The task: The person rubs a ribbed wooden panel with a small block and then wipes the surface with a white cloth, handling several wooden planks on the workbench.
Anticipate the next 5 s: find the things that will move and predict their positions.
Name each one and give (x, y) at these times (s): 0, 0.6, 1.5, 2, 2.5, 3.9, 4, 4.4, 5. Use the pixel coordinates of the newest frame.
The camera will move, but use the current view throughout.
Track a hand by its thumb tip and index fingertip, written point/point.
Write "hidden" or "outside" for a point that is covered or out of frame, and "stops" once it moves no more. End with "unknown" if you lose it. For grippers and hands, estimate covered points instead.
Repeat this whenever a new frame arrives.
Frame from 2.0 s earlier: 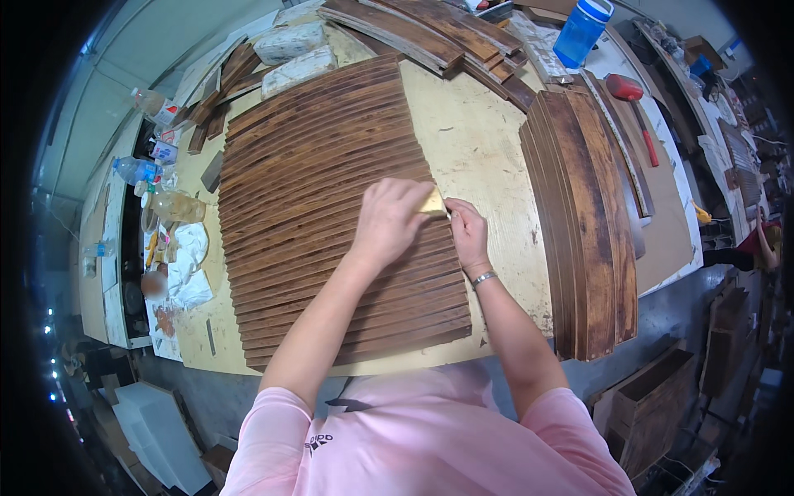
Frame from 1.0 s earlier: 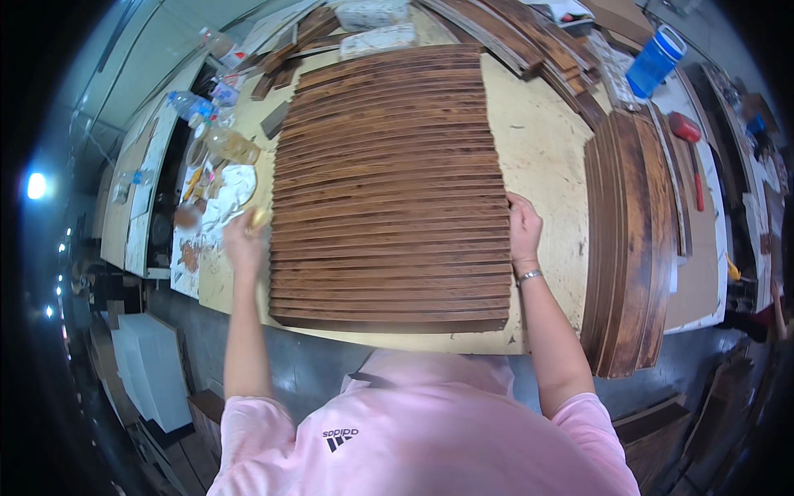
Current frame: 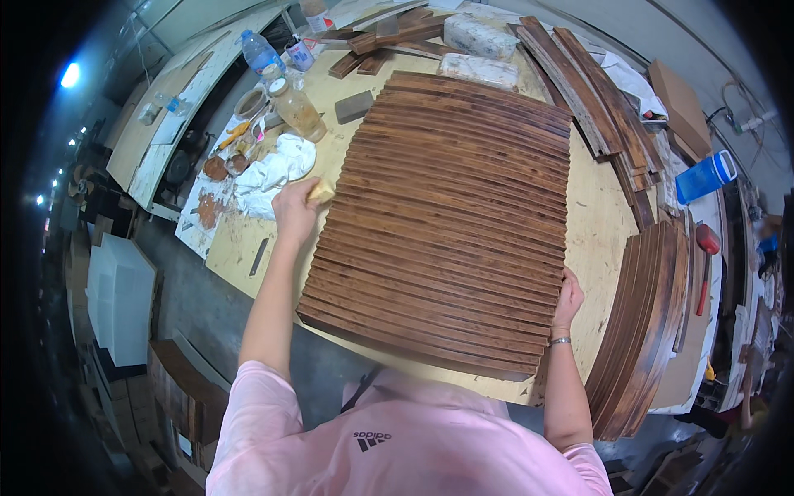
small yellow block: (321, 192) (315, 189) (326, 296) (267, 279) hidden (232, 239) stops
white cloth: (274, 172) (274, 172) (274, 172) (274, 172) (274, 172) (404, 323) (465, 334) (450, 342) (324, 298)
left hand: (316, 201)/(316, 181) (318, 200)/(311, 183) (320, 300)/(327, 284) (273, 284)/(262, 272) (234, 219)/(223, 212) (410, 343)/(422, 337) (479, 360)/(479, 351) (480, 359)/(491, 347) (323, 296)/(326, 283)
right hand: (566, 281)/(562, 269) (571, 280)/(565, 270) (572, 271)/(568, 260) (559, 312)/(565, 285) (518, 367)/(559, 324) (489, 364)/(547, 320) (489, 364)/(543, 319) (497, 357)/(545, 320) (496, 362)/(548, 321)

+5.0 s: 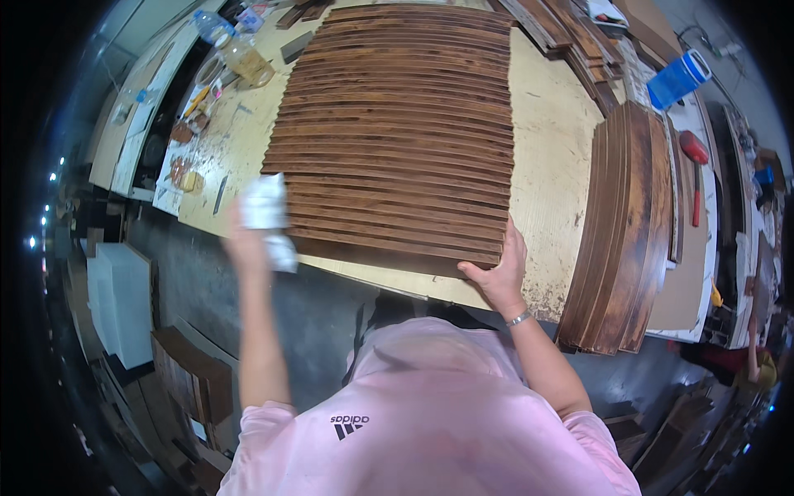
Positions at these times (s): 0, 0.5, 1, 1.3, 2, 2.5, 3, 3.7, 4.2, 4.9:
white cloth: (267, 217) (293, 241) (348, 248) (305, 244) (524, 238) (482, 200) (492, 212) (302, 187) (342, 179) (314, 194)
left hand: (262, 212)/(265, 199) (323, 255)/(330, 251) (363, 265)/(379, 248) (337, 254)/(343, 242) (507, 237)/(520, 222) (468, 203)/(482, 184) (466, 196)/(487, 192) (272, 196)/(286, 183) (346, 206)/(357, 182) (335, 205)/(345, 191)
right hand: (457, 266)/(507, 211) (457, 267)/(506, 214) (456, 266)/(505, 213) (454, 265)/(505, 211) (453, 270)/(486, 230) (445, 269)/(499, 212) (442, 269)/(495, 216) (449, 269)/(505, 211) (432, 234)/(474, 181) (435, 235)/(477, 182)

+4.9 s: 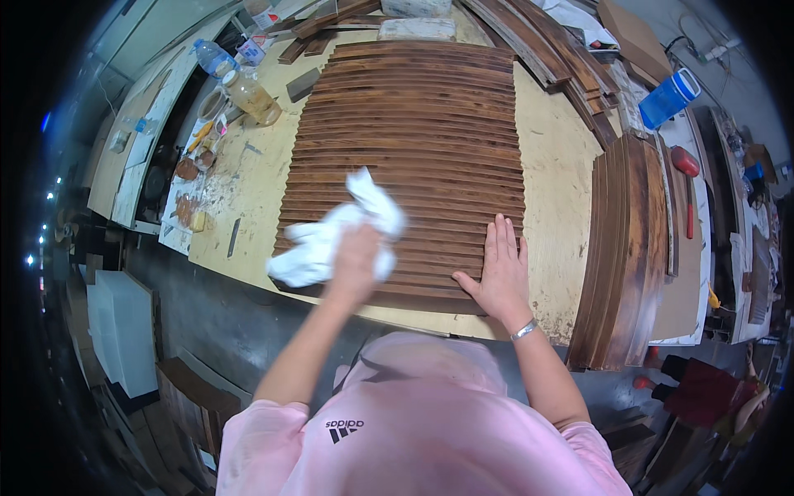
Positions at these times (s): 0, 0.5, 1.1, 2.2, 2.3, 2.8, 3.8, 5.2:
white cloth: (337, 236) (304, 239) (370, 263) (384, 270) (324, 251) (305, 250) (415, 243) (415, 197)
left hand: (359, 247)/(368, 233) (320, 245)/(325, 232) (371, 287)/(373, 267) (392, 293)/(400, 278) (333, 286)/(341, 273) (306, 288)/(312, 273) (454, 247)/(465, 209) (444, 206)/(473, 195)
right hand: (456, 274)/(495, 223) (460, 274)/(497, 223) (456, 298)/(468, 235) unknown

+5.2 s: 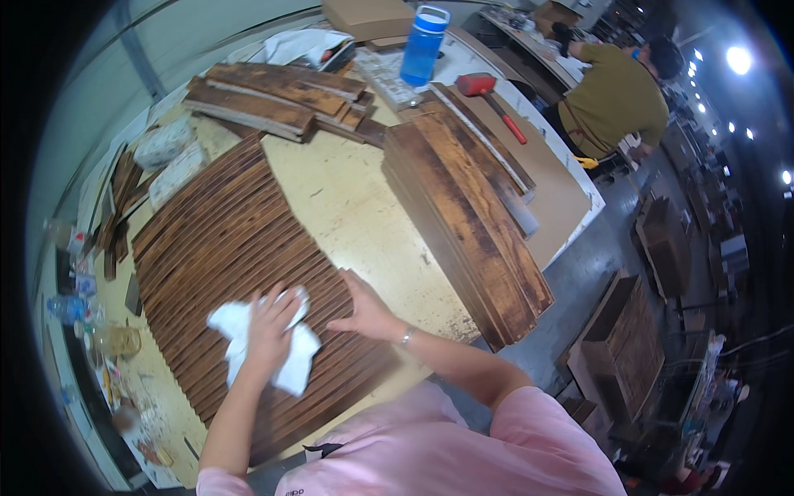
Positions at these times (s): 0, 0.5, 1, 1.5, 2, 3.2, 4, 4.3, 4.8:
white cloth: (266, 337) (254, 353) (245, 361) (287, 261) (280, 269) (190, 332) (152, 368) (182, 330) (183, 313)
left hand: (291, 323)/(302, 298) (277, 329)/(288, 308) (268, 337)/(281, 317) (314, 263)/(314, 232) (312, 276)/(315, 249) (205, 314)/(199, 295) (140, 358)/(132, 346) (201, 311)/(196, 304) (218, 291)/(213, 289)
right hand: (330, 325)/(345, 269) (329, 326)/(342, 270) (329, 326)/(343, 270) (313, 296)/(321, 254) (315, 298)/(327, 253) (319, 291)/(324, 229) (308, 272)/(308, 217) (286, 267)/(281, 218) (283, 262)/(281, 214)

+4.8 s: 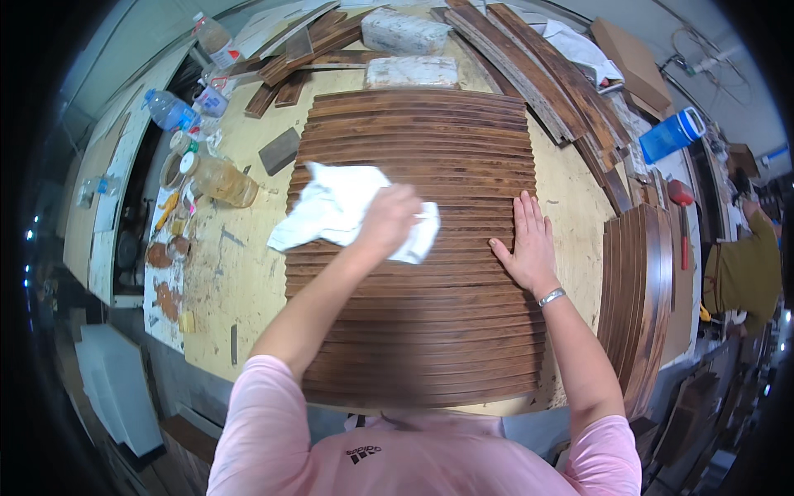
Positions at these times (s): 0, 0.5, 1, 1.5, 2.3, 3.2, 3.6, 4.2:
white cloth: (347, 211) (263, 214) (319, 209) (266, 219) (439, 244) (296, 229) (429, 221) (288, 233)
left hand: (407, 218)/(406, 214) (289, 213)/(285, 206) (368, 231)/(369, 225) (254, 183)/(268, 180) (445, 253)/(456, 242) (300, 225)/(298, 215) (456, 228)/(465, 216) (292, 219)/(292, 209)
right hand: (491, 240)/(519, 198) (493, 232)/(524, 197) (495, 233)/(526, 197) (498, 233)/(526, 198) (494, 231)/(522, 196) (497, 228)/(525, 194) (491, 234)/(522, 199) (513, 217)/(529, 191)

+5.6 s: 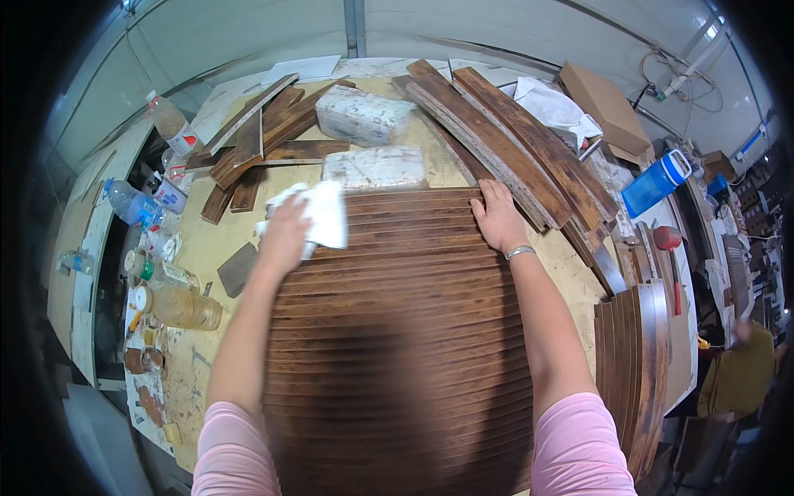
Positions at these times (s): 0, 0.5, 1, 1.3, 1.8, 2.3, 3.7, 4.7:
small yellow block: (172, 433) (172, 433) (172, 433) (172, 433) (183, 386) (363, 188) (442, 177) (419, 171)
white cloth: (310, 217) (436, 318) (441, 345) stops
left hand: (309, 222)/(308, 204) (446, 376)/(458, 346) (191, 406)/(190, 401) (173, 433)/(168, 430) (192, 391)/(175, 375) (358, 198)/(361, 176) (434, 182)/(436, 170) (404, 173)/(405, 152)
right hand: (474, 201)/(483, 181) (471, 197)/(480, 178) (476, 239)/(474, 210) (475, 300)/(469, 271) (452, 313)/(455, 282) (443, 323)/(449, 287) (442, 323)/(451, 287) (423, 316)/(432, 281)

